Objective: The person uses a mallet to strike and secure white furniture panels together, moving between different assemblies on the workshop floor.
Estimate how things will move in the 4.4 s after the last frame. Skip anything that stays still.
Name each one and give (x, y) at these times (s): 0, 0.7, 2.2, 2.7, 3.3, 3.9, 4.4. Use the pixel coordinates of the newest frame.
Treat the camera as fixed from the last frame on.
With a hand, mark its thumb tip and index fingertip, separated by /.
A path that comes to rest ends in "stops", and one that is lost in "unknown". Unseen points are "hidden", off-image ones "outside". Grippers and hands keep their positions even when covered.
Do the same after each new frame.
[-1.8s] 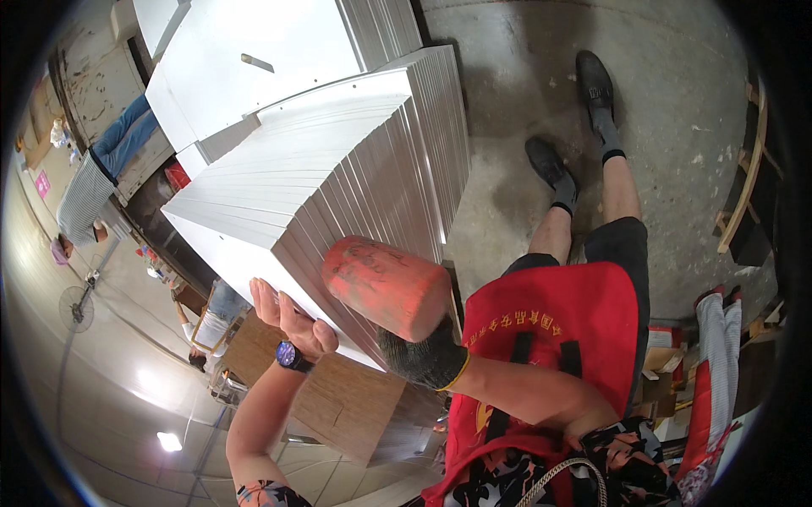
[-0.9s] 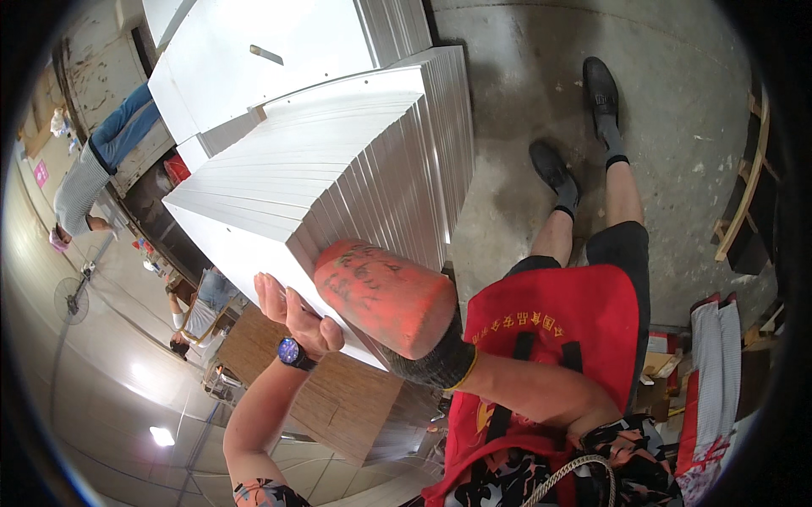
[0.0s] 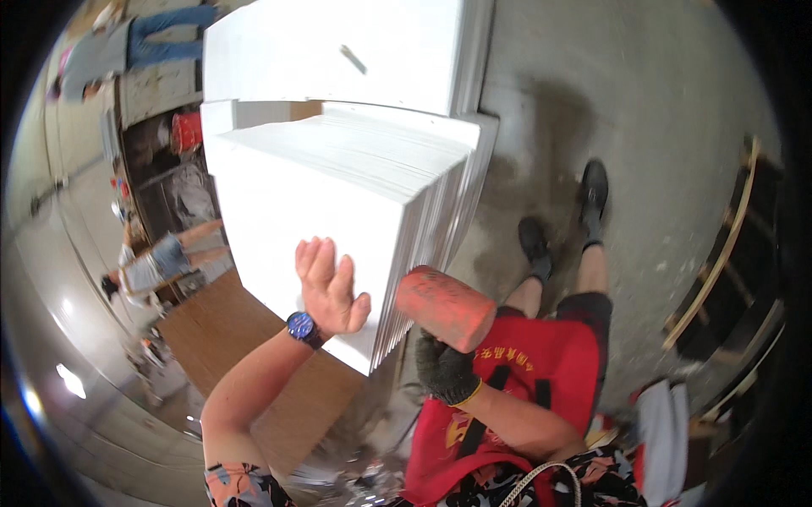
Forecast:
red rubber mallet: (445, 313) (600, 288) (280, 294) stops
stack of white panels: (332, 228) (332, 228) (320, 231) (316, 241) (313, 248) (314, 247) (345, 231)
left hand: (365, 294)/(347, 254) (413, 399)/(399, 396) (315, 333)/(335, 324) (324, 330)/(337, 325) (286, 295)/(297, 288) (287, 294)/(299, 290) (388, 343)/(399, 336)
right hand: (424, 342)/(429, 332) (641, 297)/(648, 226) (284, 191)/(312, 154) (288, 185)/(316, 145) (254, 162)/(276, 132) (258, 155)/(275, 136) (389, 187)/(400, 167)

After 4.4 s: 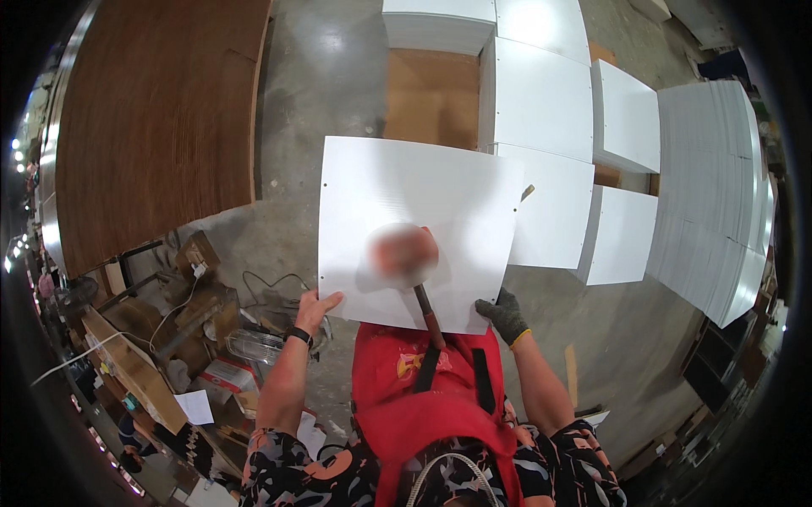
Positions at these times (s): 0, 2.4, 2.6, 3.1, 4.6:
red rubber mallet: (410, 264) (406, 252) (405, 249) (469, 352) (355, 293)
stack of white panels: (416, 234) (419, 221) (414, 213) stops
left hand: (339, 294)/(338, 289) (359, 230)/(333, 210) (332, 255)/(301, 225) (311, 284)/(322, 259) (430, 310)/(459, 304)
right hand: (478, 303)/(480, 292) (419, 262)/(430, 258) (409, 266)/(419, 256) (428, 341)/(438, 336) (328, 292)/(333, 290)

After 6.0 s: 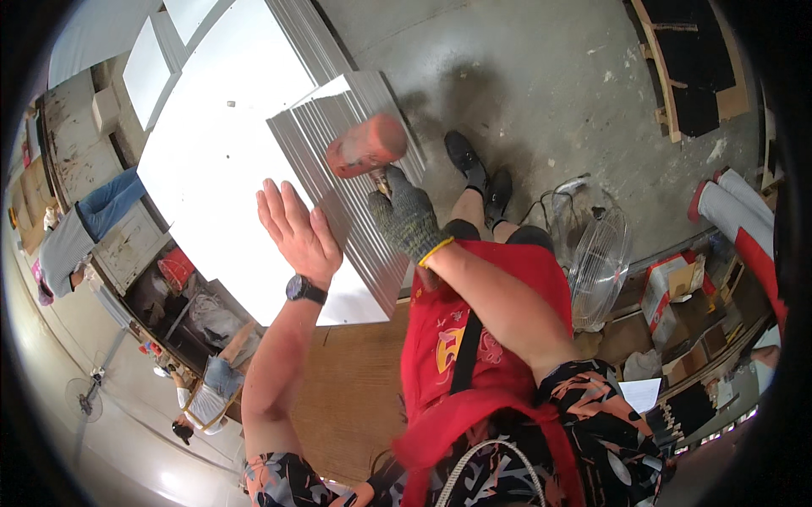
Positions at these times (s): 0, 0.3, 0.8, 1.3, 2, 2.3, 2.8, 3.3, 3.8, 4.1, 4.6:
red rubber mallet: (369, 152) (368, 135) (358, 144) (361, 141) (381, 142) (384, 140) (371, 151) (368, 164) (353, 195) (359, 203) (350, 223)
left hand: (315, 208)/(285, 179) (314, 215)/(286, 182) (315, 225)/(281, 191) (315, 227)/(277, 195) stops
right hand: (373, 193)/(382, 172) (370, 179)/(378, 158) (366, 182)/(375, 166) (372, 174)/(377, 160) (383, 177)/(393, 162) (384, 175)/(393, 163) (380, 188)/(388, 176) (377, 202)/(383, 194) (368, 228)/(371, 217) (367, 234)/(373, 230) (360, 259)/(360, 246)

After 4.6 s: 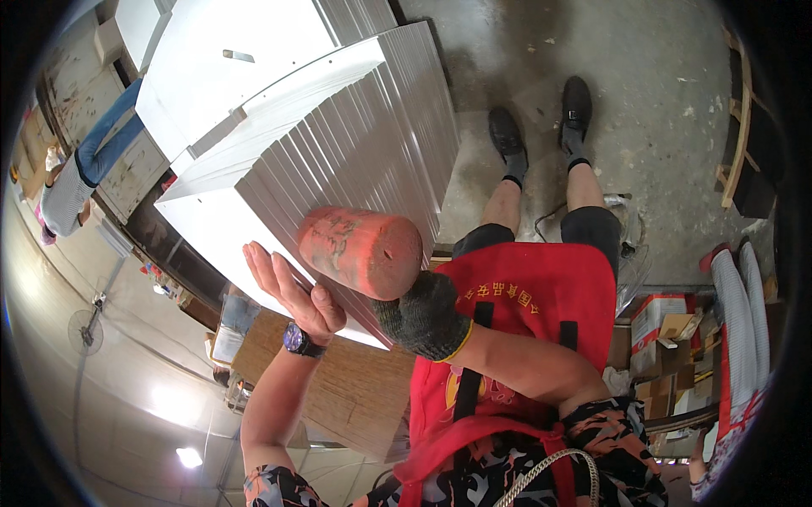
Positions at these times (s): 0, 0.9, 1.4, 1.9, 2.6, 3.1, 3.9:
red rubber mallet: (362, 256) (379, 239) (321, 44) (249, 107) (253, 101) (258, 125) (281, 112)
left hand: (318, 291)/(271, 254) (322, 290)/(278, 251) (334, 283)/(295, 248) (357, 298)/(320, 266) (369, 307)/(342, 282) (364, 299)/(341, 295) (197, 229)/(181, 207)
right hand: (369, 301)/(371, 289) (389, 276)/(396, 278) (392, 85)/(371, 65) (279, 111)/(257, 97) (294, 90)/(275, 74) (297, 104)/(282, 90) (325, 92)/(311, 81)

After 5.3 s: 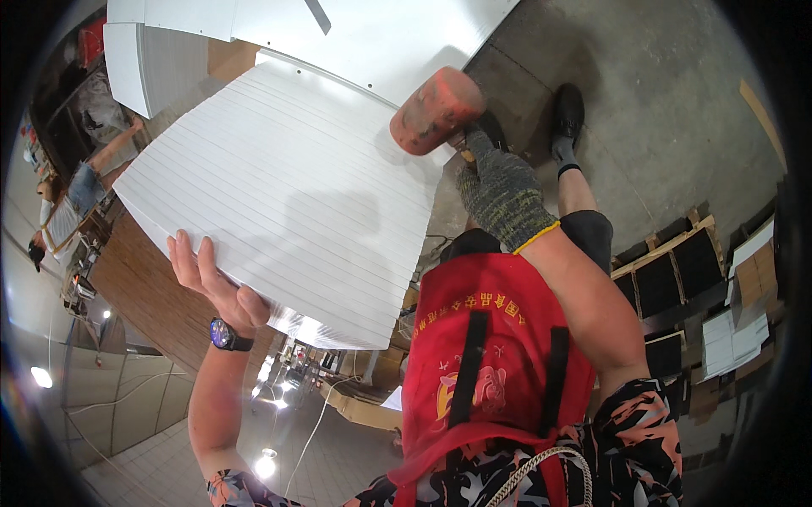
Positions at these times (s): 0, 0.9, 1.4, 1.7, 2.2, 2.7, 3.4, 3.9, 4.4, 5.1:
red rubber mallet: (439, 115) (428, 149) (404, 91) (319, 42) (273, 40) (267, 40) (418, 128) (446, 148) (474, 146) (415, 168)
left hand: (244, 293)/(203, 237) (246, 289)/(208, 237) (255, 289)/(217, 236) (258, 287)/(219, 233) (261, 295)/(222, 239) (262, 297)/(219, 240) (258, 296)/(216, 241) (254, 293)/(213, 239) (249, 290)/(209, 236) (248, 290)/(205, 236)
right hand: (460, 176)/(465, 145) (466, 187)/(460, 158) (431, 145)/(431, 105) (350, 86)/(347, 47) (298, 72)/(293, 48) (298, 65)/(295, 47) (452, 167)/(447, 134) (471, 194)/(474, 161) (488, 203)/(488, 171) (463, 211)/(451, 167)

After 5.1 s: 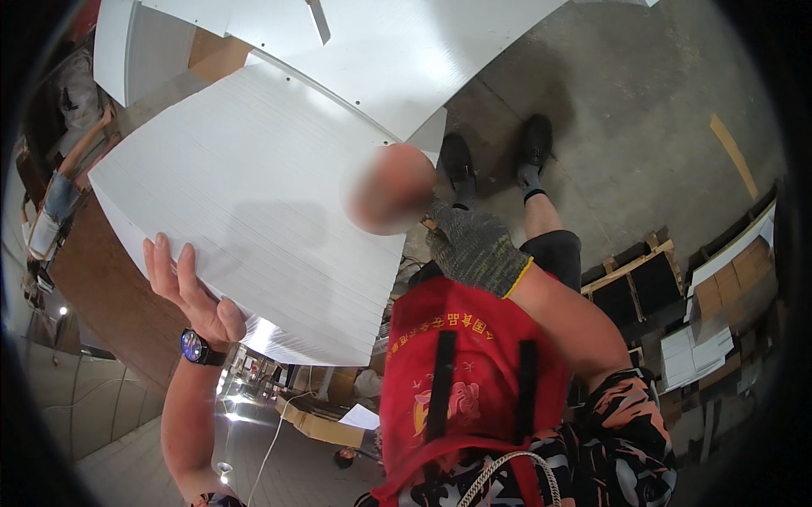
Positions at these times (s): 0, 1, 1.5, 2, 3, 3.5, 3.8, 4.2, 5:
red rubber mallet: (395, 190) (335, 191) (289, 201) (246, 166) (155, 92) (294, 123) (359, 143) (638, 265) (691, 145)
left hand: (225, 304)/(183, 243) (233, 300)/(191, 241) (235, 300)/(169, 240) (237, 297)/(175, 238) (243, 285)/(206, 228) (241, 289)/(200, 231) (248, 274)/(211, 221) (270, 260)/(214, 226) (508, 369)/(512, 364)
right hand: (438, 234)/(430, 191) (389, 254)/(374, 210) (351, 257)/(331, 197) (308, 225)/(290, 158) (212, 141)/(195, 89) (332, 180)/(327, 146) (398, 203)/(396, 173) (626, 303)/(632, 297) (725, 213)/(716, 184)

